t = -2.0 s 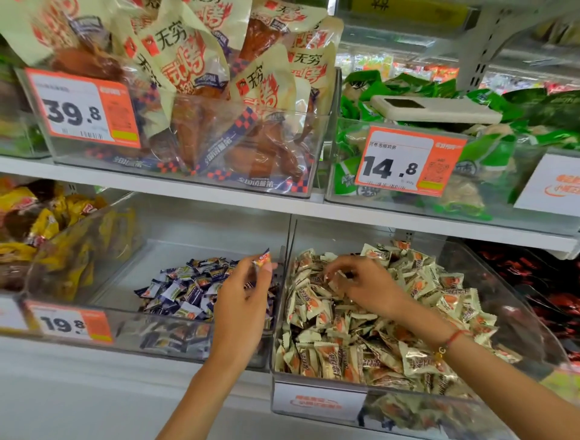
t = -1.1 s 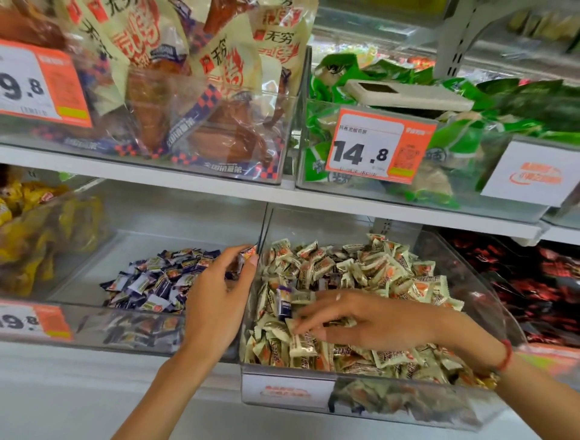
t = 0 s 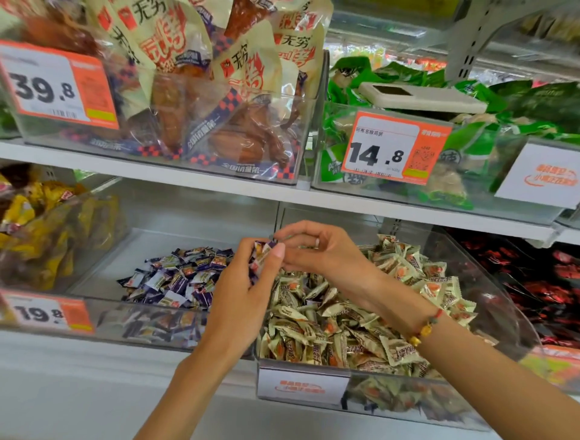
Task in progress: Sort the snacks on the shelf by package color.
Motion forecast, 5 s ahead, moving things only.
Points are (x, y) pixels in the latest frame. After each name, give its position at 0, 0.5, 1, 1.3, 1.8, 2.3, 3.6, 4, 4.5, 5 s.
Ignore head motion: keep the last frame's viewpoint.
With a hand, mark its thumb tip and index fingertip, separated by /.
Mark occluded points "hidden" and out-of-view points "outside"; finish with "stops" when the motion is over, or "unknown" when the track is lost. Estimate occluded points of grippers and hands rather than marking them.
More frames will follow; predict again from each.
purple wrapped candy: (256, 254) (246, 250) (251, 245) (248, 245) (248, 248) (239, 248) hidden hidden hidden hidden
purple wrapped candy: (265, 253) (248, 259) (250, 257) (246, 257) (247, 259) (237, 259) hidden hidden hidden hidden
beige wrapped candy: hidden hidden hidden (333, 257) (312, 259) (310, 303) hidden hidden hidden hidden
left hand: (280, 248)/(282, 253) (266, 242)/(263, 262) (271, 239)/(271, 251) (268, 239)/(270, 249) (271, 240)/(272, 250) (259, 240)/(261, 249) (283, 263)/(276, 234) (279, 265)/(280, 239) (280, 269)/(276, 238) (276, 265)/(275, 238)
right hand: (278, 252)/(274, 238) (326, 316)/(305, 306) (310, 294)/(294, 271) (325, 266)/(321, 252) (311, 272)/(311, 255) (316, 303)/(320, 295) (360, 246)/(370, 234) (300, 265)/(313, 258) (330, 296)/(308, 291) (296, 254)/(302, 240)

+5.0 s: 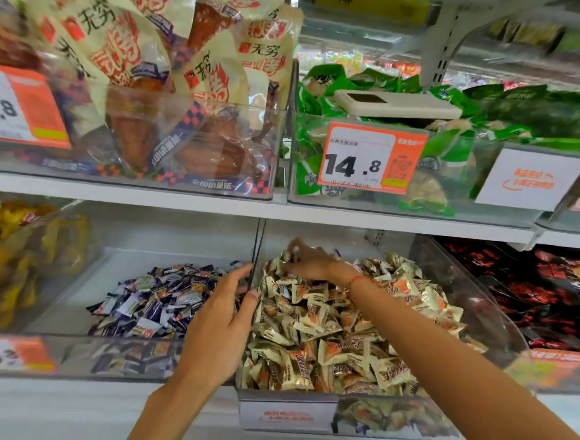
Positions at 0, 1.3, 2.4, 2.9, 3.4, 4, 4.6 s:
purple wrapped candy: hidden (331, 306) (254, 263) (259, 268) (286, 297) (302, 293) (157, 274)
purple wrapped candy: hidden (321, 285) (321, 285) (356, 294) (392, 289) (405, 279) (285, 263)
left hand: (255, 285)/(254, 255) (308, 311)/(320, 287) (265, 265)/(277, 259) (266, 272)/(275, 272) (297, 322)/(295, 296) (333, 304)/(313, 295) (184, 264)/(184, 267)
right hand: (279, 267)/(285, 252) (338, 339)/(335, 320) (329, 261)/(320, 247) (340, 310)/(326, 278) (377, 296)/(369, 284) (373, 277)/(402, 301) (257, 270)/(268, 260)

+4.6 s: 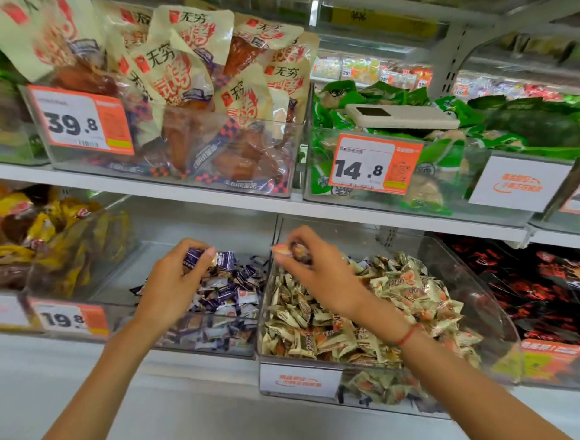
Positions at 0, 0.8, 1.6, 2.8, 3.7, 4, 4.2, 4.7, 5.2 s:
purple wrapped candy: hidden hidden (355, 266) (347, 257) hidden hidden hidden hidden hidden
purple wrapped candy: hidden hidden hidden hidden hidden hidden hidden (319, 249) (426, 285)
purple wrapped candy: hidden hidden hidden hidden hidden hidden hidden (321, 278) (288, 264)
left hand: (215, 250)/(215, 254) (279, 273)/(283, 251) (318, 276)/(320, 249) (274, 251)/(271, 243) (278, 265)/(285, 252) (284, 270)/(288, 249) (275, 272)/(285, 249) (300, 258)/(297, 232) (320, 277)/(331, 269)
right hand: (276, 256)/(285, 248) (322, 274)/(319, 262) (355, 263)/(353, 255) (341, 264)/(333, 249) (373, 290)/(359, 280) (340, 254)/(330, 247) (317, 265)/(317, 256) (327, 257)/(330, 263) (420, 295)/(433, 303)

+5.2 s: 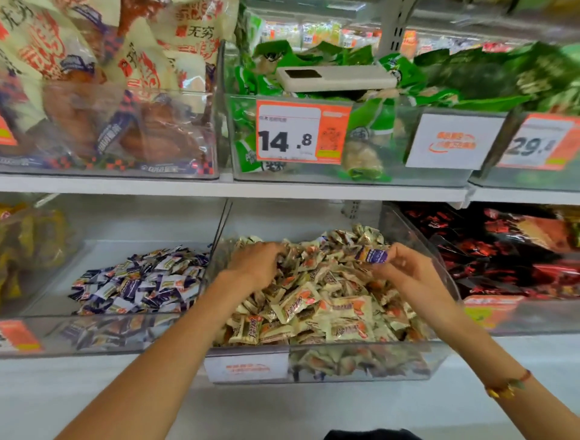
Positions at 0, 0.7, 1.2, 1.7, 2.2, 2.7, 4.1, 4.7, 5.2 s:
purple wrapped candy: (373, 256) (269, 237) hidden hidden hidden hidden hidden hidden hidden
purple wrapped candy: (229, 250) (163, 232) hidden hidden hidden hidden hidden hidden hidden
purple wrapped candy: hidden hidden hidden hidden hidden hidden hidden (330, 268) (312, 256)
left hand: (275, 258)/(287, 248) (166, 223)/(167, 226) (150, 257)/(162, 246) (338, 298)/(350, 274) (298, 251)/(294, 227) (308, 271)/(324, 245) (342, 268)/(352, 255) (328, 274)/(328, 263) (316, 258)/(319, 236)
right hand: (369, 266)/(380, 273) (271, 241)/(275, 250) (214, 279)/(211, 276) (356, 298)/(379, 258) (322, 247)/(343, 217) (337, 261)/(317, 233) (437, 310)/(442, 310) (367, 259)/(361, 251) (345, 255)/(340, 260)

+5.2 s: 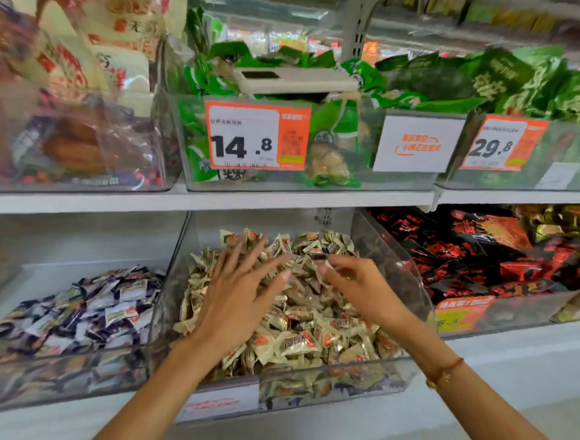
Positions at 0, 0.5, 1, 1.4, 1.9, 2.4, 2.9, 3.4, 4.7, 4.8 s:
purple wrapped candy: (281, 270) (259, 257) (265, 263) (297, 263) hidden hidden hidden hidden hidden hidden
purple wrapped candy: hidden hidden (343, 256) (369, 254) (411, 250) (403, 267) (417, 268) stops
left hand: (285, 273)/(288, 248) (262, 258)/(270, 251) (265, 265)/(271, 261) (300, 266)/(306, 252) (364, 347)/(378, 336) (339, 300)/(355, 281) (356, 365)/(379, 348) (334, 291)/(343, 274) (333, 289)/(333, 274) (306, 273)/(301, 263)
right hand: (317, 267)/(312, 273) (324, 245)/(313, 237) (329, 250)/(331, 263) (328, 266)/(318, 263) (405, 242)/(403, 244) (388, 252)/(385, 254) (400, 249)/(393, 253) (398, 252)/(392, 259) (399, 255)/(389, 252) (398, 255)/(388, 252)

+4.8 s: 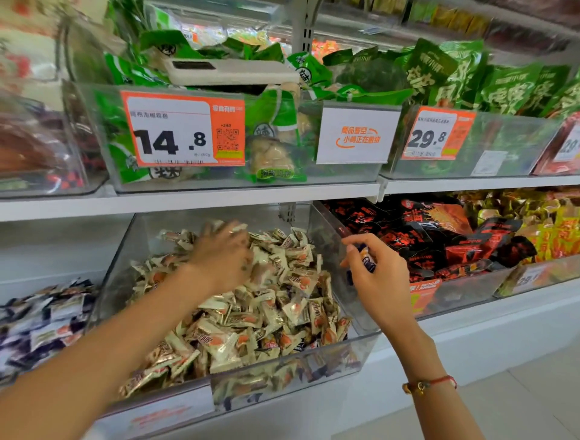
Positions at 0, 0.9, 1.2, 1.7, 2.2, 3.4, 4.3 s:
purple wrapped candy: (366, 259) (363, 257) (359, 258) (353, 256) (348, 258) (202, 256) hidden
left hand: (263, 271)/(259, 261) (325, 315)/(330, 280) (293, 289)/(287, 280) (229, 260)/(226, 238) (278, 287)/(283, 271) outside/(15, 280) (108, 283)/(129, 252)
right hand: (350, 246)/(340, 244) (345, 243)/(337, 245) (339, 245)/(332, 246) (336, 243)/(327, 243) (329, 245)/(320, 247) (164, 241)/(186, 270) (227, 236)/(239, 264)

